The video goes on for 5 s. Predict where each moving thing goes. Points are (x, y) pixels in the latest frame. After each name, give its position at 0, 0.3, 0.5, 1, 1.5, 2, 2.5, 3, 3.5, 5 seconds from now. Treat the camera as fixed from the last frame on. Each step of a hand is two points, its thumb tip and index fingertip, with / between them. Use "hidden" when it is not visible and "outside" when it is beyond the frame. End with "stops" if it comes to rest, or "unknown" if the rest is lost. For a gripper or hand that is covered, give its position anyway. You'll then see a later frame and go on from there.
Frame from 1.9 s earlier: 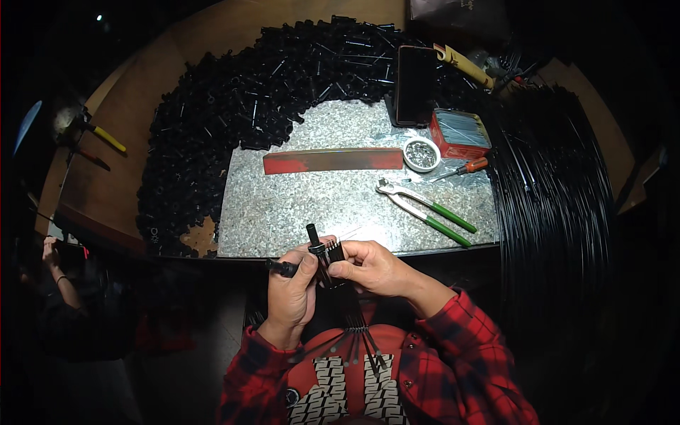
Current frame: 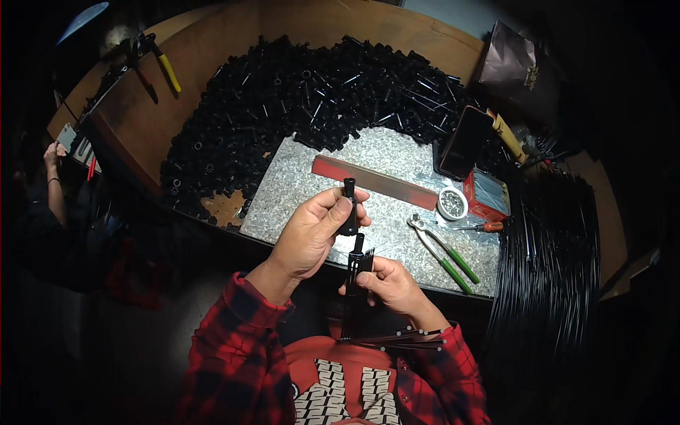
bundle of black umbrella ribs: (355, 295) (355, 295) (354, 295) (358, 292) (362, 290) (364, 288) (361, 283) (362, 285) (364, 284) (344, 298)
black plastic umbrella runner: (348, 208) (350, 207) (355, 210) (367, 221) (377, 219) (380, 218) (378, 219) (378, 221) (379, 221) (343, 223)
left hand: (345, 198)/(364, 197) (343, 191)/(369, 193) (343, 192)/(372, 196) (328, 236)/(358, 216) (358, 250)/(379, 248) (364, 249)/(386, 252) (364, 252)/(385, 260) (364, 251)/(385, 261) (362, 250)/(383, 242) (335, 251)/(354, 239)

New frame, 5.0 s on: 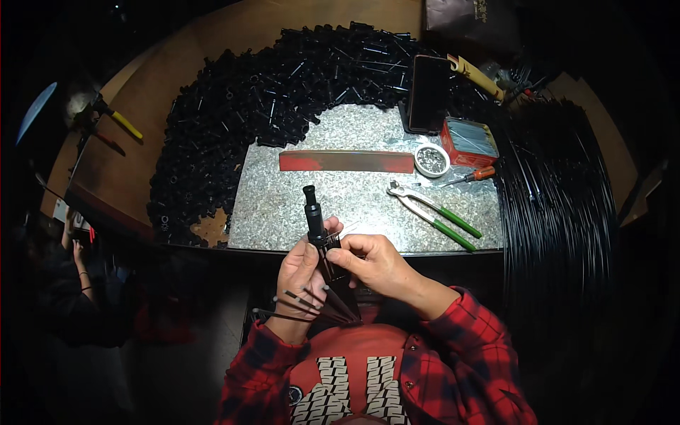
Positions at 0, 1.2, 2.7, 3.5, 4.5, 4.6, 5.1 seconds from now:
bundle of black umbrella ribs: (334, 287) (331, 285) (326, 282) (315, 274) (244, 262) (250, 264) (261, 261)
black plastic umbrella runner: (313, 212) (308, 212) (298, 218) (285, 217) (243, 229) (250, 233) (265, 228)
left hand: (310, 243)/(329, 225) (310, 239)/(326, 221) (296, 243)/(323, 223) (293, 241)/(313, 229) (262, 253)/(252, 247) (268, 257)/(260, 243) (281, 255)/(274, 233)
right hand: (330, 253)/(339, 267) (332, 253)/(341, 263) (324, 254)/(341, 264) (311, 255)/(325, 264) (273, 270)/(290, 262) (281, 272)/(297, 265) (293, 265)/(311, 267)

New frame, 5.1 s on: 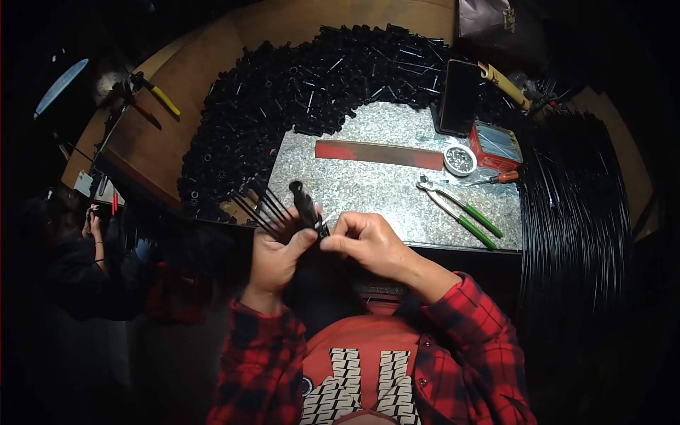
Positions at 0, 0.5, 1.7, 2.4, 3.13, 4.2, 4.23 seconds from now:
green-handled pincers: (457, 209) (457, 209) (457, 209) (457, 209) (454, 208) (399, 235) (399, 236)
bundle of black umbrella ribs: (295, 236) (281, 236) (291, 249) (294, 251) (299, 246) (311, 256) (310, 257)
black plastic umbrella runner: (303, 204) (267, 212) (285, 231) (294, 239) (262, 221) (303, 242) (303, 242)
left hand: (316, 230)/(311, 210) (302, 229)/(287, 212) (318, 240)/(306, 231) (323, 241)/(312, 236) (308, 229)/(302, 229) (357, 276)/(329, 228) (358, 277)/(330, 230)
right hand: (325, 244)/(342, 247) (307, 244)/(320, 243) (315, 249)/(320, 240) (322, 257)/(318, 253) (459, 231)/(472, 222) (422, 230)/(426, 215) (421, 233)/(426, 217)

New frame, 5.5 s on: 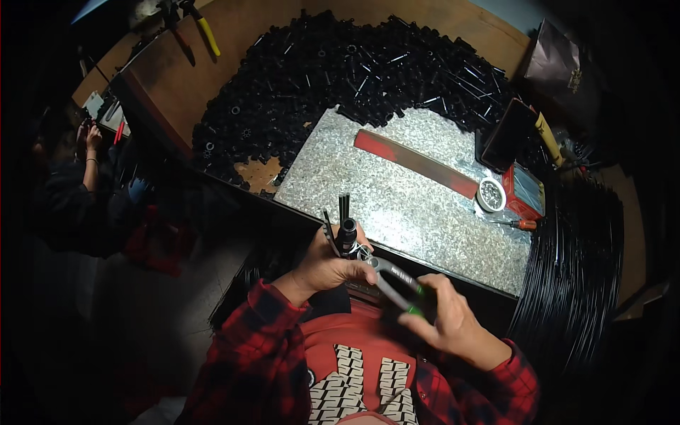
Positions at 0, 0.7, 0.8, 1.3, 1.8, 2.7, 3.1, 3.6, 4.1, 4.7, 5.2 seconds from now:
green-handled pincers: (401, 289) (398, 286) (403, 304) (403, 283) (411, 280) (433, 289) (436, 289) (414, 293) (409, 293) (406, 298) (418, 287)
bundle of black umbrella ribs: (342, 251) (344, 247) (347, 254) (344, 247) (347, 252) (361, 265) (366, 266) (354, 258) (326, 256) (333, 266) (332, 251)
black plastic umbrella runner: (347, 234) (350, 232) (354, 238) (347, 229) (349, 236) (369, 255) (377, 257) (364, 251) (329, 243) (340, 256) (339, 240)
left hand: (378, 284)/(365, 253) (378, 280)/(365, 250) (376, 286)/(368, 256) (360, 293)/(369, 233) (377, 291)/(364, 231) (387, 308)/(375, 254) (392, 306)/(377, 258) (367, 283)/(371, 250) (359, 297)/(349, 240) (373, 309)/(351, 245) (351, 277)/(352, 243)
right hand: (407, 318)/(422, 283) (423, 301)/(421, 301) (421, 307)/(412, 326) (414, 309)/(419, 276) (416, 301)/(430, 288) (449, 293)/(473, 294) (468, 289)/(477, 295) (423, 313)/(443, 299) (415, 325)/(422, 304) (413, 328)/(420, 308) (425, 317)/(437, 298)

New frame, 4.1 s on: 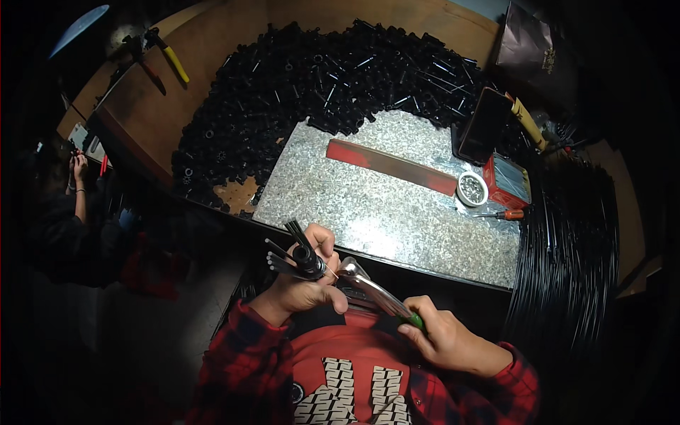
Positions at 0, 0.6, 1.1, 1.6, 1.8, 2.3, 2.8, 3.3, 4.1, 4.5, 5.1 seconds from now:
green-handled pincers: (390, 301) (387, 305) (397, 293) (425, 268) (416, 272) (412, 274) (390, 284) (405, 274) (397, 322) (400, 295) (396, 314)
bundle of black umbrella ribs: (303, 271) (312, 280) (306, 266) (302, 270) (306, 273) (311, 270) (302, 270) (310, 265) (313, 292) (288, 265) (312, 268)
black plastic umbrella runner: (305, 258) (318, 269) (312, 255) (304, 260) (311, 261) (316, 257) (305, 256) (312, 249) (329, 283) (299, 260) (326, 266)
left hand: (337, 309)/(326, 253) (354, 319)/(329, 258) (325, 290)/(328, 255) (337, 303)/(323, 270) (349, 305)/(325, 263) (353, 301)/(329, 260) (351, 290)/(320, 261) (358, 287)/(325, 260) (335, 335)/(346, 283) (325, 296)/(323, 255) (349, 319)/(359, 272)
right hand: (403, 330)/(408, 309) (401, 333)/(406, 313) (413, 321)/(422, 302) (449, 266)/(471, 256) (444, 266)/(463, 258) (440, 271)/(460, 274) (408, 299)/(421, 291) (431, 274)/(445, 279) (410, 353)/(418, 338) (413, 325)/(426, 304) (420, 331)/(424, 323)

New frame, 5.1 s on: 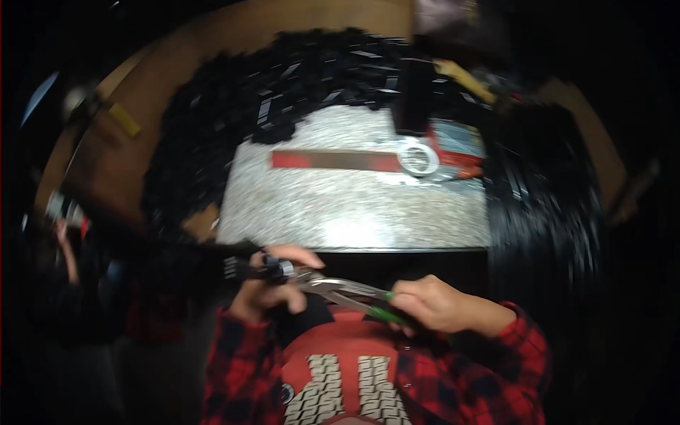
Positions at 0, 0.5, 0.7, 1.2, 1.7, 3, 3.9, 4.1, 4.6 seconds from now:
green-handled pincers: (361, 300) (372, 277) (368, 282) (366, 274) (411, 150) (373, 199) (341, 238) (341, 240) (316, 253)
bundle of black umbrella ribs: (263, 273) (295, 280) (294, 280) (290, 278) (282, 289) (297, 284) (295, 287) (293, 286) (278, 291)
black plastic umbrella runner: (276, 269) (303, 269) (299, 265) (291, 259) (289, 281) (302, 273) (299, 271) (297, 270) (280, 279)
left hand: (308, 313)/(310, 267) (332, 308)/(322, 267) (329, 308)/(316, 263) (330, 296)/(311, 262) (326, 307)/(308, 263) (335, 301)/(317, 249) (328, 309)/(306, 243) (323, 306)/(308, 245) (306, 315)/(300, 243)
right hand: (390, 310)/(393, 301) (406, 286)/(378, 254) (394, 296)/(368, 273) (376, 280)/(378, 269) (428, 166)/(430, 159) (342, 239)/(344, 237) (310, 281)/(310, 277) (312, 281)/(312, 279) (298, 290)/(300, 277)

